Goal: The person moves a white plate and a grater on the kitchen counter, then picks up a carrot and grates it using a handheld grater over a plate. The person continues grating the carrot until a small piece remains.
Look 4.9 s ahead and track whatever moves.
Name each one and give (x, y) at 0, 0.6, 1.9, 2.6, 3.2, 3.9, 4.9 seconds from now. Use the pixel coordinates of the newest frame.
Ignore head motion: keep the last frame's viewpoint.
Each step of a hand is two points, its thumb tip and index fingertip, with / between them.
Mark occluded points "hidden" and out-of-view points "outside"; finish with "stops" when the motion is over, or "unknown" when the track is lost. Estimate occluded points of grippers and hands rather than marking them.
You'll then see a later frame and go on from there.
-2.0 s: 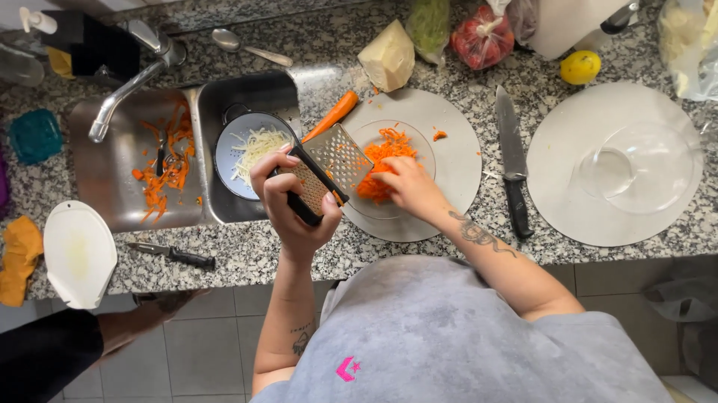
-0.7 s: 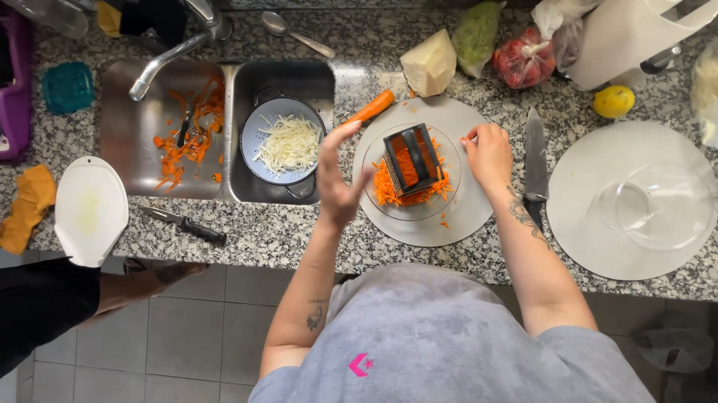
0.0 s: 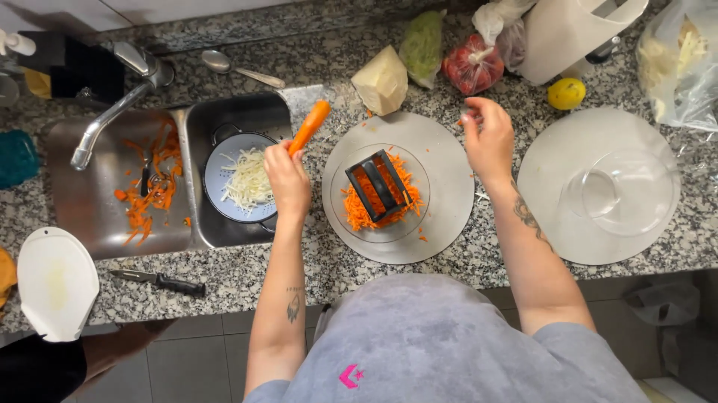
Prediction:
metal box grater with black handle: (378, 187) (378, 192) (357, 207) stops
peeled carrot: (309, 128) (479, 140) (387, 181) (388, 183) (406, 187) (393, 206) (411, 188)
small carrot end piece: (442, 141) (460, 127) stops
left hand: (301, 149)/(294, 143) (414, 224)/(380, 178) (379, 239)/(335, 226) stops
right hand: (462, 116)/(466, 103) (465, 147)/(502, 122) (374, 194)/(389, 174) (371, 189)/(386, 171) (399, 186)/(415, 188) (388, 193)/(405, 205) (404, 206)/(415, 186)

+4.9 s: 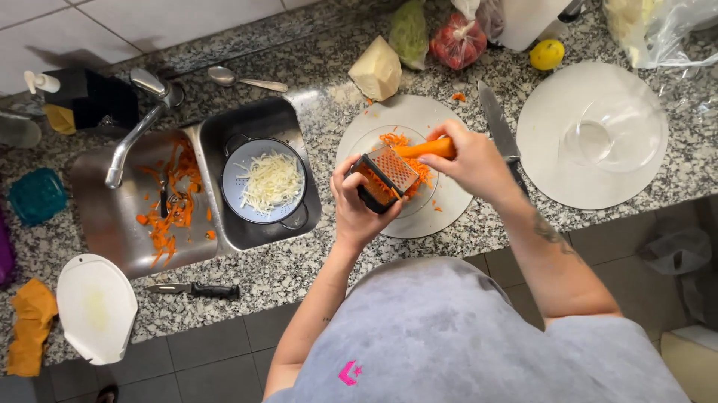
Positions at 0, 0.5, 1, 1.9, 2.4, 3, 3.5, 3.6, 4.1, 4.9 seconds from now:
peeled carrot: (427, 149) (413, 149) (410, 155) (406, 154) (404, 146) (397, 142) (405, 159) (411, 159) (410, 155) (405, 148)
right hand: (425, 163)/(431, 144) (407, 154)/(414, 135) (401, 159)/(406, 145) (398, 159)/(404, 147) (396, 152)/(404, 141) (387, 153)/(396, 140) (391, 163)/(399, 149) (395, 164)/(404, 149) (395, 165)/(403, 150) (388, 157)/(399, 143)

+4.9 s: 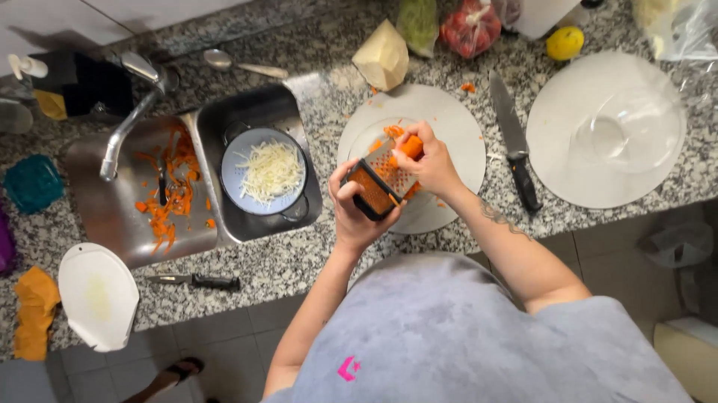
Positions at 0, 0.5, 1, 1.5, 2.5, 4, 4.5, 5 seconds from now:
right hand: (392, 158)/(403, 143) (388, 160)/(401, 144) (389, 153)/(403, 139) (386, 153)/(397, 140) (391, 152)/(400, 141) (391, 158)/(399, 150) stops

